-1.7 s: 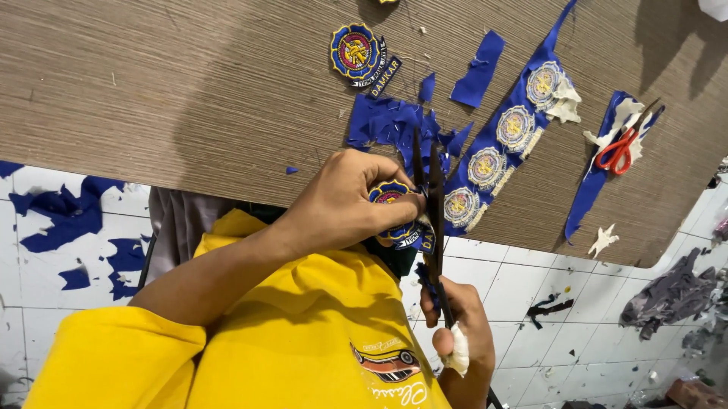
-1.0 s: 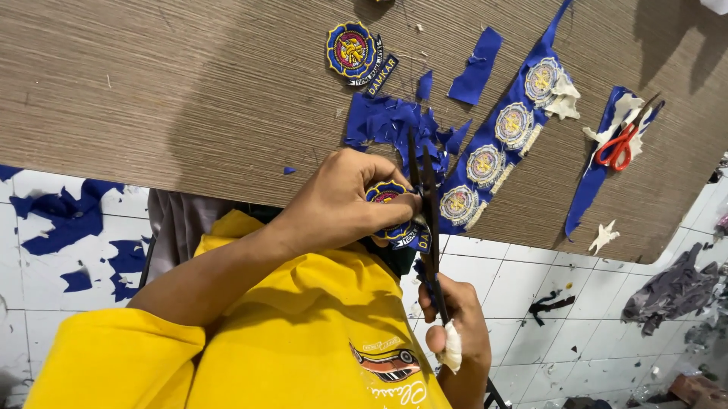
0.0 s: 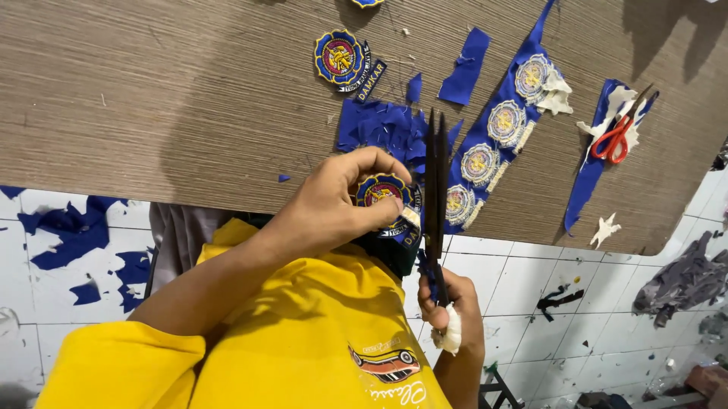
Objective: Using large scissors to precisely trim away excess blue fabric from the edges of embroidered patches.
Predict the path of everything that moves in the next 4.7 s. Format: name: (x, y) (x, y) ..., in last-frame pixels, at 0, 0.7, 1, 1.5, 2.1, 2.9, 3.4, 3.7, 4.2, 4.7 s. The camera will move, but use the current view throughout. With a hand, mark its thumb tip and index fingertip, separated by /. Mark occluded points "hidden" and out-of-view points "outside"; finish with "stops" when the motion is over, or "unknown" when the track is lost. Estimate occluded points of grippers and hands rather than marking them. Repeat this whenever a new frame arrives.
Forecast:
large black scissors: (435, 227) (428, 245) (427, 244) (428, 238) (454, 216) (535, 177) (523, 173) (458, 228) (431, 233) (508, 197)
embroidered DAMKAR patch: (387, 202) (391, 205) (392, 208) (392, 208) (395, 197) (407, 221) (405, 210) (399, 198) (394, 194) (423, 219)
left hand: (400, 203)/(407, 185) (410, 204)/(396, 184) (410, 207)/(397, 189) (412, 205)/(392, 188) (404, 187)/(425, 169) (424, 226)/(425, 190) (415, 217)/(416, 200) (407, 197)/(400, 180) (405, 193)/(389, 182) (424, 214)/(425, 200)
right hand: (439, 305)/(423, 298) (450, 345)/(413, 318) (458, 350)/(414, 316) (446, 343)/(414, 316) (435, 313)/(419, 285) (434, 232)/(448, 234) (439, 224)/(437, 220) (456, 336)/(419, 297) (435, 336)/(418, 306) (452, 254)/(420, 249)

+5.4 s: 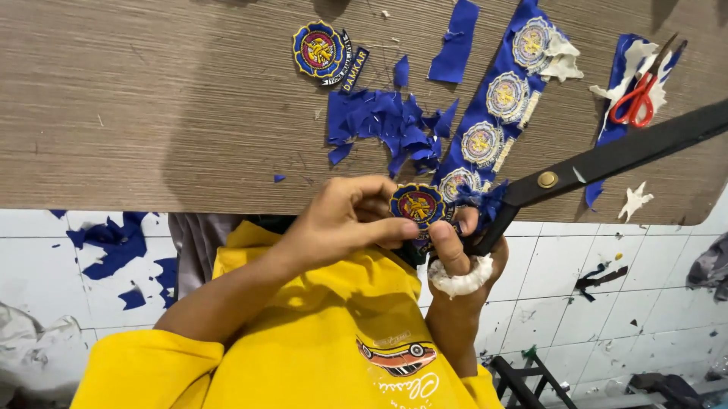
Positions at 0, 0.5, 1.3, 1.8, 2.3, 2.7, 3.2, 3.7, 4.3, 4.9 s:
large black scissors: (560, 175) (554, 167) (549, 159) (533, 152) (562, 166) (516, 187) (426, 248) (422, 242) (424, 240) (425, 235)
embroidered DAMKAR patch: (419, 211) (418, 215) (421, 202) (411, 200) (397, 212) (384, 194) (376, 193) (373, 192) stops
left hand: (413, 230)/(408, 210) (378, 183)/(392, 148) (410, 207)/(406, 223) (407, 226)/(410, 203) (406, 210)/(401, 201) (389, 192)/(386, 177) (395, 191)/(383, 156) (394, 186)/(380, 145) (396, 191)/(377, 149) (392, 194)/(370, 144)
right hand: (425, 219)/(457, 228) (426, 217)/(444, 216) (441, 214)/(456, 213) (425, 210)/(450, 213) (441, 209)/(463, 215) (478, 285)/(446, 252) (459, 345)/(431, 327) (435, 339)/(425, 321) (437, 339)/(427, 319) (444, 335)/(435, 316)

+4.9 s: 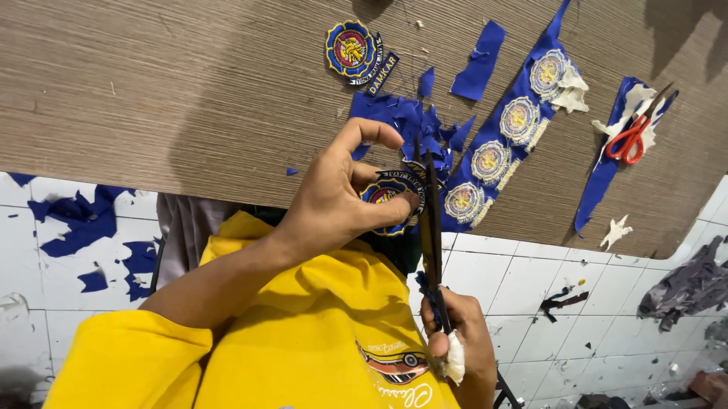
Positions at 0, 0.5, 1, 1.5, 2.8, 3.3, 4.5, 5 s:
large black scissors: (431, 244) (431, 243) (429, 245) (429, 232) (454, 254) (453, 261) (597, 158) (601, 157)
embroidered DAMKAR patch: (394, 200) (393, 199) (399, 213) (398, 215) (382, 199) (380, 197) (422, 236) (427, 228)
left hand: (415, 200)/(399, 147) (414, 199)/(405, 164) (421, 198)/(415, 202) (424, 203)/(421, 207) (413, 190)/(405, 191) (410, 187)/(402, 190) (432, 212)/(449, 182) (423, 262)/(438, 189)
right hand: (446, 345)/(430, 325) (439, 344)/(427, 327) (459, 351)/(417, 317) (451, 339)/(414, 308) (508, 368)/(479, 350) (488, 365)/(483, 355) (449, 210)/(478, 218) (451, 204)/(478, 214)

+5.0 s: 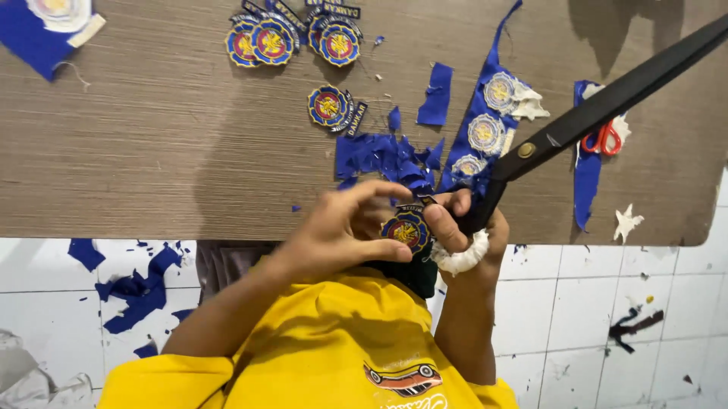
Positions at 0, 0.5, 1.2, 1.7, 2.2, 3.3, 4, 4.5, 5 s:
large black scissors: (537, 144) (536, 141) (533, 145) (542, 159) (526, 165) (479, 191) (468, 197) (508, 216) (498, 218)
embroidered DAMKAR patch: (406, 231) (416, 219) (416, 210) (406, 200) (395, 188) (303, 15) stops
embroidered DAMKAR patch: (333, 109) (333, 109) (333, 109) (333, 109) (333, 109) (326, 78) (330, 64) (302, 39) (302, 39)
pile of blue fabric scraps: (384, 159) (384, 159) (384, 159) (384, 159) (384, 159) (384, 159) (384, 159) (384, 159) (409, 185)
left hand: (407, 259)/(410, 196) (400, 211)/(407, 201) (387, 217)/(418, 200) (444, 253)/(432, 177) (427, 240)/(432, 170) (339, 82)/(339, 64) (340, 66)/(337, 79) (396, 137)/(369, 62) (460, 176)/(470, 111)
right hand: (425, 209)/(452, 213) (422, 199)/(448, 205) (433, 202)/(445, 207) (427, 236)/(435, 217) (430, 238)/(435, 227) (451, 250)/(443, 254) (448, 256)/(438, 260) (454, 262)/(455, 260) (453, 265)/(452, 260)

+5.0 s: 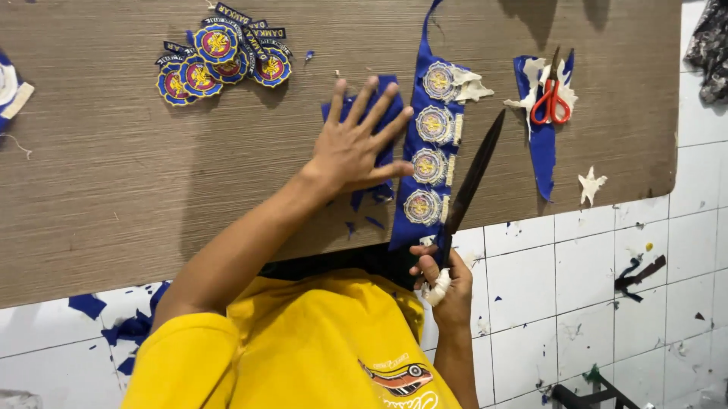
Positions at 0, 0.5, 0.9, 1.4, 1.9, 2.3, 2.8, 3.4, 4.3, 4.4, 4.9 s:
large black scissors: (461, 204) (459, 208) (468, 214) (464, 205) (463, 220) (498, 269) (515, 277) (430, 219) (434, 95) (440, 92) (418, 89)
blue fabric strip with four patches: (429, 144) (429, 144) (429, 144) (420, 165) (413, 175) (383, 189) (382, 186) (383, 190) (376, 163) (370, 166) (370, 169)
pile of blue fabric scraps: (370, 187) (219, 234) hidden hidden hidden hidden hidden hidden hidden hidden hidden
left hand: (412, 172)/(413, 106) (249, 267)/(246, 225) (297, 221)/(260, 177) (425, 221)/(428, 172) (407, 226)/(414, 184) (425, 218)/(407, 150) (463, 257)/(495, 249) (392, 193)/(373, 88) (325, 234)/(339, 195) (275, 239)/(275, 188) (350, 247)/(333, 183)
right hand: (425, 257)/(425, 252) (425, 259)/(425, 258) (440, 258)/(432, 272) (433, 251)/(445, 253) (435, 260)/(435, 280) (468, 301)/(459, 306) (483, 314)/(470, 315) (398, 279)/(404, 281) (399, 149)/(405, 145) (409, 145)/(412, 145) (392, 151)/(398, 150)

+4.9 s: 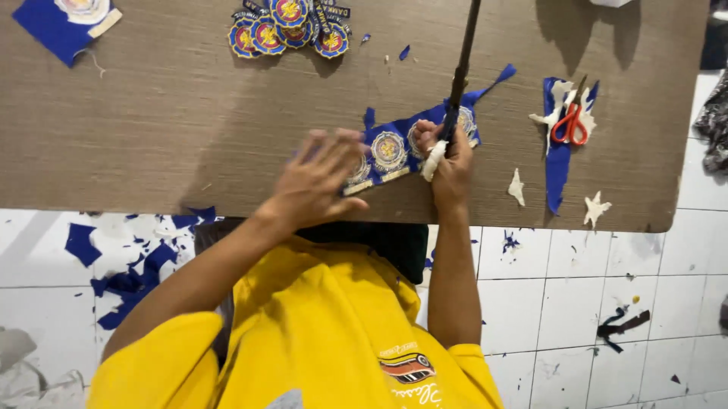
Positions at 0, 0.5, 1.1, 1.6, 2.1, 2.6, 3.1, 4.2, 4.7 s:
large black scissors: (460, 77) (528, 175) (462, 244) (428, 216) (424, 214) (425, 211) (424, 209) (432, 208) (437, 207)
blue fabric strip with four patches: (400, 145) (402, 146) (402, 157) (372, 159) (368, 162) (367, 161) (367, 160) (368, 187) (372, 187)
left hand: (369, 213)/(364, 151) (432, 145)/(419, 96) (446, 139)/(450, 128) (415, 150)/(407, 148) (410, 153)/(402, 153) (411, 152)/(401, 152) (410, 152)/(407, 151) (424, 163)/(423, 153) (427, 161)/(422, 162)
right hand: (425, 130)/(429, 131) (487, 248)/(468, 208) (464, 303)/(431, 297) (436, 279)/(409, 280) (430, 277)/(411, 284) (433, 277)/(412, 283) (428, 277)/(413, 283) (432, 267)/(410, 269) (432, 267)/(414, 268)

